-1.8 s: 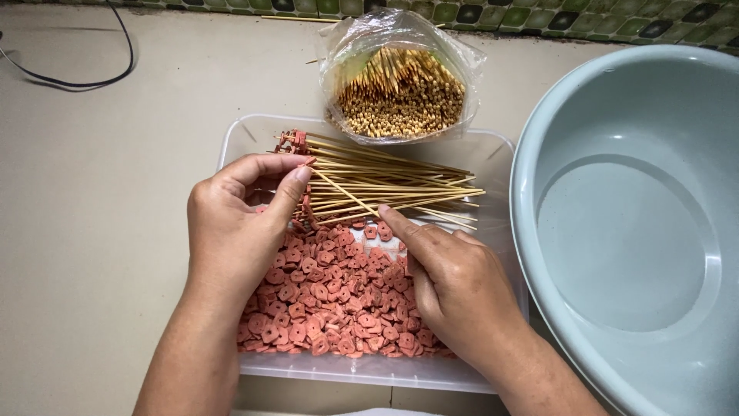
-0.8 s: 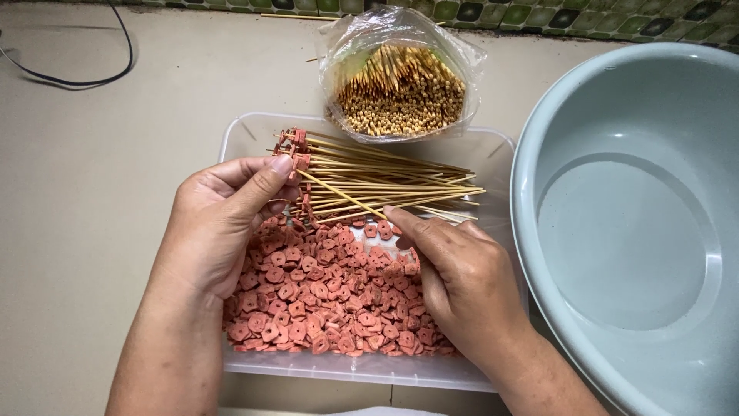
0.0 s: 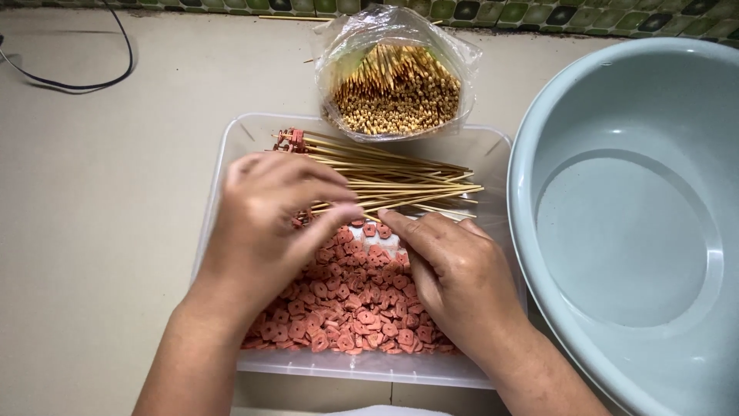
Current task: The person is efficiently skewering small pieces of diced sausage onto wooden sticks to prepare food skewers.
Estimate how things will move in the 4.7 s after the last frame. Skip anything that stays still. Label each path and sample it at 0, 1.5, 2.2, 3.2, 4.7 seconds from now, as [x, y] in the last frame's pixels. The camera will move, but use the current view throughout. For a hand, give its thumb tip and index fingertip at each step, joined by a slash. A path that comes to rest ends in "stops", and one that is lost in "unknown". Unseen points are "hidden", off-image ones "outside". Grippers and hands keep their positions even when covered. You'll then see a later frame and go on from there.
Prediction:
left hand: [361, 218]/[351, 202] [376, 111]/[367, 91] [369, 89]/[362, 86] [367, 83]/[364, 87] [354, 261]/[358, 230]
right hand: [413, 245]/[385, 211] [426, 232]/[404, 189] [426, 240]/[401, 197] [421, 248]/[394, 205] [407, 243]/[374, 213]

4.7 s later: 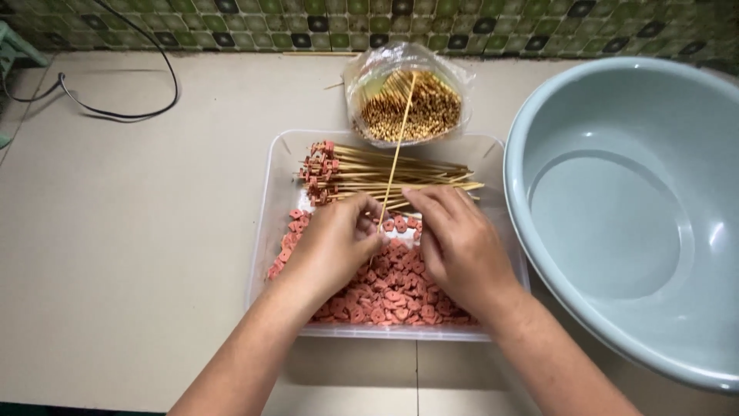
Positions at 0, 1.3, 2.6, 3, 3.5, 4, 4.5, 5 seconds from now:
wooden skewer: [398, 148] [385, 202] [382, 195] [382, 196] [380, 196] [379, 197] [380, 180] [374, 192]
left hand: [383, 243]/[384, 219] [375, 210]/[370, 188] [403, 272]/[387, 269] [423, 315]/[404, 297] [397, 304]/[403, 296] [413, 284]/[423, 271] [375, 203]/[388, 198] [333, 170]/[331, 157]

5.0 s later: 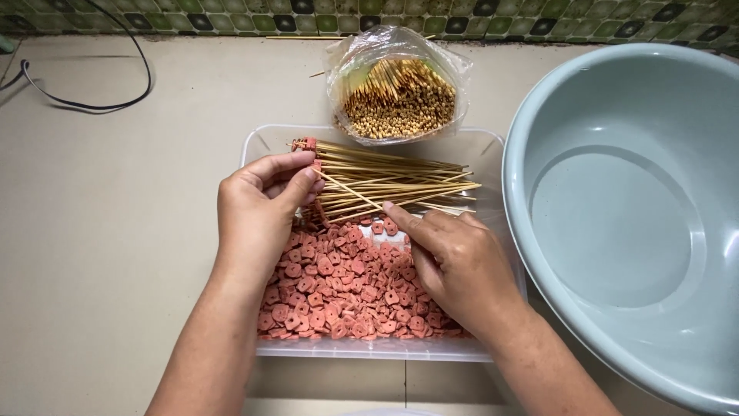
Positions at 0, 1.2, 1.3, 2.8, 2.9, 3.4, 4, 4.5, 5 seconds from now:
left hand: [315, 172]/[314, 157] [311, 163]/[305, 153] [312, 164]/[306, 153] [320, 171]/[316, 159] [322, 172]/[317, 160] [323, 167]/[322, 148] [328, 172]/[328, 155] [326, 176]/[327, 155] [341, 184]/[333, 150]

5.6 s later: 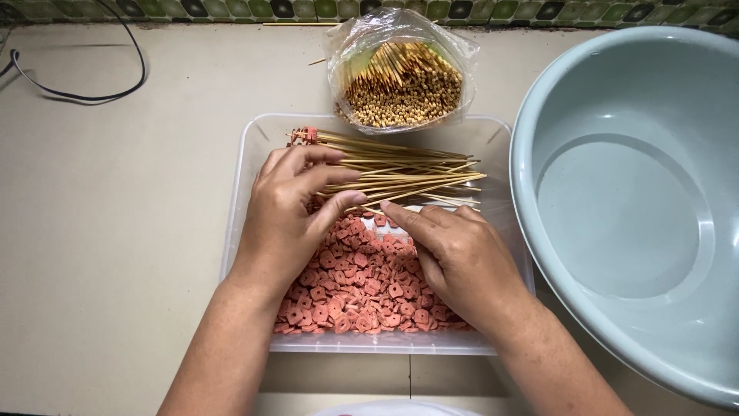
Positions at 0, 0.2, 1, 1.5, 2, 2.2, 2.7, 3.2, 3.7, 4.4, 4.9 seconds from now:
left hand: [361, 196]/[355, 173] [367, 212]/[364, 194] [337, 192]/[353, 190] [320, 189]/[345, 175] [338, 178]/[341, 177] [347, 173]/[340, 177] [372, 108]/[367, 101] [374, 79]/[364, 78] [361, 56]/[359, 64] [384, 70]/[383, 73] [455, 172]/[429, 159]
right hand: [424, 240]/[386, 205] [428, 237]/[390, 200] [427, 232]/[393, 186] [426, 230]/[403, 196] [419, 228]/[402, 197] [421, 229]/[402, 198] [421, 227]/[403, 199] [423, 230]/[403, 199] [421, 231]/[401, 202] [421, 231]/[400, 206] [431, 242]/[409, 220]

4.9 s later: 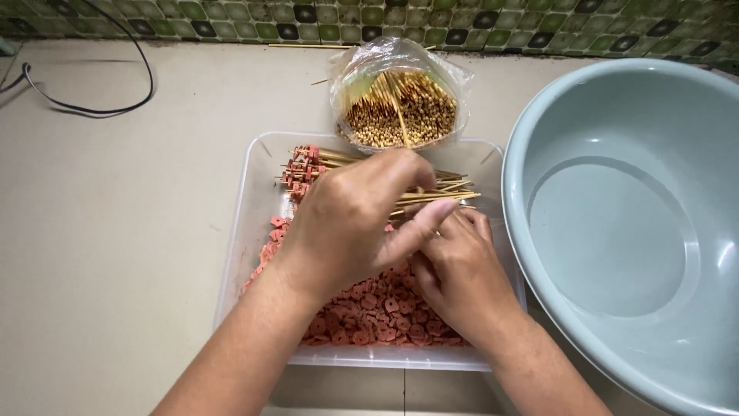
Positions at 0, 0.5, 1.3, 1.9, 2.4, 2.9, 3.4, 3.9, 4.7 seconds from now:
wooden skewer: [404, 132] [385, 153] [379, 261] [372, 230] [368, 224] stops
left hand: [449, 200]/[425, 187] [393, 209]/[377, 186] [338, 286]/[332, 294] [343, 222]/[341, 214] [397, 322]/[388, 291] [394, 311]/[385, 286] [387, 315]/[388, 303] [402, 313]/[394, 306] [393, 328]/[389, 330]
right hand: [426, 262]/[406, 241] [418, 247]/[395, 216] [399, 265]/[384, 227] [420, 259]/[395, 223] [420, 254]/[396, 221] stops

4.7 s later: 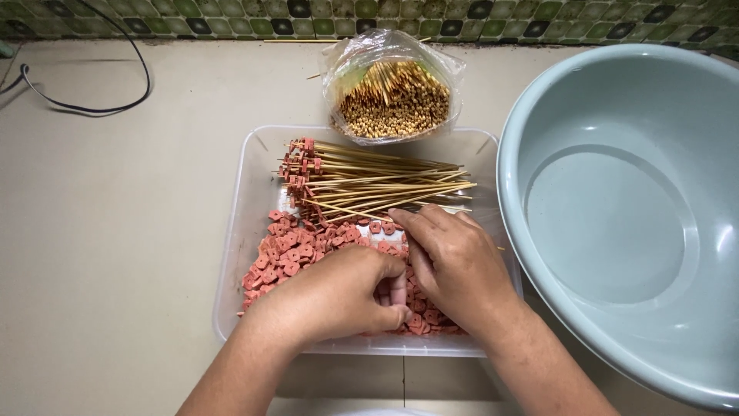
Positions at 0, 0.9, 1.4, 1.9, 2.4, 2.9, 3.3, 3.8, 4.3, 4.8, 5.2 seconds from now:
left hand: [393, 313]/[390, 315] [394, 280]/[384, 280] [330, 187]/[336, 176] [316, 175]/[318, 162] [328, 185]/[325, 167] [325, 179]/[325, 171] [332, 182]/[333, 174] [343, 184]/[333, 159] [330, 205]/[337, 213] [349, 165]/[345, 161] [356, 161]/[348, 155]
right hand: [416, 238]/[395, 210] [415, 239]/[391, 209] [407, 244]/[378, 208] [418, 240]/[385, 200] [419, 241]/[388, 202] [418, 238]/[388, 202] [415, 236]/[389, 202] [406, 237]/[388, 205] [424, 239]/[396, 195] [424, 226]/[403, 182] [416, 230]/[396, 192]

